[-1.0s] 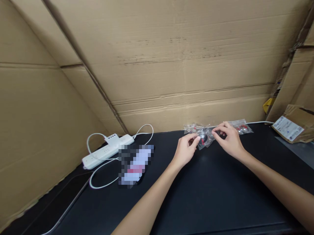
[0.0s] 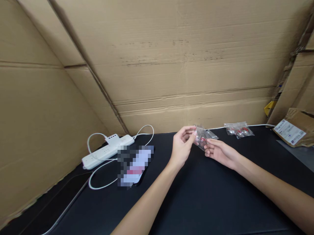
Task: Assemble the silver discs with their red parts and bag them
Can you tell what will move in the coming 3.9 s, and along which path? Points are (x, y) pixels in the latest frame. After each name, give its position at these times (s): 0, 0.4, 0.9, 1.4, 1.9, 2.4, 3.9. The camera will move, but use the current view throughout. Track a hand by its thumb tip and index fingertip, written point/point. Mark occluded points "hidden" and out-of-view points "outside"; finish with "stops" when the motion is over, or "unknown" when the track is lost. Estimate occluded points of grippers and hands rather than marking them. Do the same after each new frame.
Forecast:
clear plastic bag: (202, 139) (202, 140) (198, 137) (190, 136) (192, 149) (190, 144) (176, 149)
silver disc with red part: (202, 140) (202, 142) (204, 144) (218, 142) (215, 147) (215, 149) (199, 146)
silver disc with red part: (202, 140) (202, 142) (204, 144) (218, 142) (214, 147) (214, 149) (214, 146)
left hand: (198, 133)/(197, 129) (200, 136)/(198, 134) (200, 136)/(200, 137) (185, 131)/(186, 135) (184, 149)/(182, 150) (189, 145)/(188, 143) (199, 145)/(197, 143)
right hand: (207, 140)/(206, 142) (207, 142)/(208, 143) (207, 139)/(206, 144) (212, 134)/(220, 141) (211, 149)/(207, 143) (211, 151)/(207, 145) (212, 147)/(207, 143)

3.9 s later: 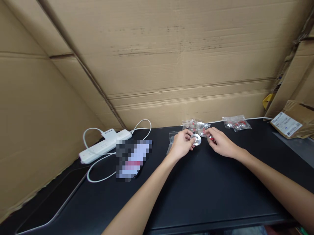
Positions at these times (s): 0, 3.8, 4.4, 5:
left hand: (197, 138)/(195, 136) (199, 136)/(198, 135) (204, 142)/(207, 141) (202, 143)/(206, 141)
right hand: (209, 140)/(204, 136) (221, 151)/(219, 151) (205, 142)/(203, 143) (205, 143)/(204, 144)

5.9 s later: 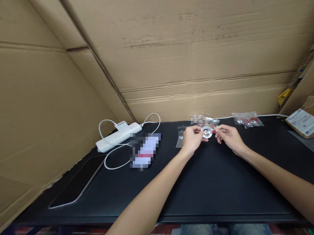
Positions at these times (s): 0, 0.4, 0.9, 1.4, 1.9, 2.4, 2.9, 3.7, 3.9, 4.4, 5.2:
silver disc with red part: (207, 133) (209, 133) (212, 132) (215, 132) (211, 131) (210, 129) (212, 129) (214, 129) (213, 129) (213, 130) (215, 134)
left hand: (205, 131)/(206, 130) (208, 130)/(209, 130) (215, 135)/(215, 130) (219, 137)/(217, 129) (212, 131)/(212, 125) (211, 132)/(211, 123) (214, 132)/(214, 124) (215, 133)/(215, 125) (215, 133)/(215, 126) (212, 127)/(214, 128) (214, 133)/(214, 133)
right hand: (214, 129)/(215, 132) (212, 133)/(213, 131) (213, 133)/(215, 132) (216, 132)/(215, 130) (214, 131)/(212, 130) (215, 131)/(211, 128) (216, 130)/(213, 132) (217, 132)/(212, 133) (217, 132)/(212, 133) (217, 131)/(214, 131) (212, 138)/(210, 129)

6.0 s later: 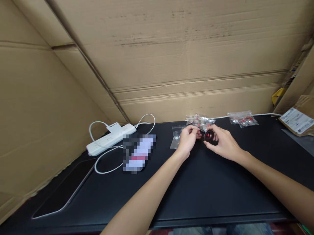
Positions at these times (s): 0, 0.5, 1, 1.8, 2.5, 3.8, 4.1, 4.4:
silver disc with red part: (209, 136) (203, 137) stops
silver disc with red part: (216, 138) (218, 133) (216, 134) (210, 130) stops
left hand: (199, 129)/(201, 130) (200, 136)/(202, 136) (199, 137)/(202, 137) (216, 136)/(213, 123) (215, 138)/(212, 126) (216, 138)/(212, 125) stops
right hand: (207, 142)/(206, 133) (213, 133)/(210, 128) (217, 136)/(216, 138) (212, 131)/(211, 131) (213, 133)/(213, 132) (209, 132)/(210, 132) (212, 131)/(210, 132) (212, 132)/(209, 134)

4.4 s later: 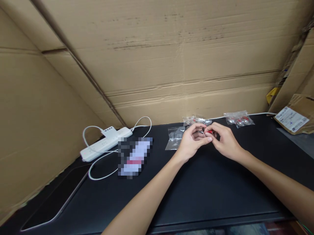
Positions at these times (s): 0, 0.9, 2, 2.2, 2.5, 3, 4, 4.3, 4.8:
silver disc with red part: (198, 142) (198, 142) (198, 142) (198, 142) (198, 142) (198, 142) (198, 137) (196, 132) (200, 134)
left hand: (214, 140)/(207, 128) (204, 129)/(206, 127) (205, 133)/(203, 131) (205, 134)/(203, 133) (203, 134)/(201, 132) (204, 135)/(203, 134) (202, 138)/(200, 135) (200, 131)/(200, 131) (201, 132)/(202, 133)
right hand: (208, 134)/(205, 136) (206, 132)/(205, 128) (205, 139)/(204, 130) (205, 136)/(206, 130) (207, 137)/(207, 133) (207, 135)/(205, 130) (210, 129)/(210, 128) (210, 128)/(209, 128) (208, 131)/(206, 126)

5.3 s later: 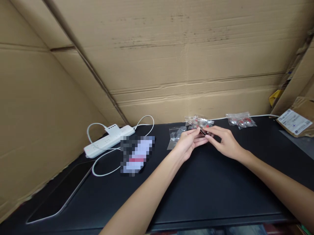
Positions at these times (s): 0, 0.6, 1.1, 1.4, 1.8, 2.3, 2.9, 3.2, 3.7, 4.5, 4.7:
clear plastic bag: (175, 138) (175, 138) (175, 138) (175, 138) (175, 138) (180, 137) (199, 140) (202, 144) (200, 148) (200, 150) (200, 151)
silver disc with red part: (203, 133) (203, 135) (204, 134) (206, 135) (209, 134) (215, 126) (210, 128) (211, 129) (210, 133) (209, 140) (209, 142)
silver disc with red part: (206, 132) (206, 134) (206, 132) (208, 134) (210, 133) (216, 124) (212, 127) (212, 127) (212, 132) (209, 140) (209, 141)
left hand: (201, 128)/(205, 129) (203, 130)/(203, 129) (203, 127)/(202, 128) (206, 129)/(207, 129) (208, 130)/(209, 130) (180, 127)/(176, 129) (195, 132)/(194, 134) (200, 135)/(199, 135) (204, 138)/(202, 137) (207, 137)/(208, 139) (208, 136)/(209, 139)
right hand: (207, 136)/(200, 129) (205, 137)/(202, 129) (207, 137)/(204, 129) (206, 137)/(204, 129) (209, 135)/(205, 131) (213, 127)/(211, 126) (209, 131)/(207, 130) (209, 132)/(207, 131) (208, 137)/(208, 139) (210, 146)/(209, 147) (211, 146)/(208, 147)

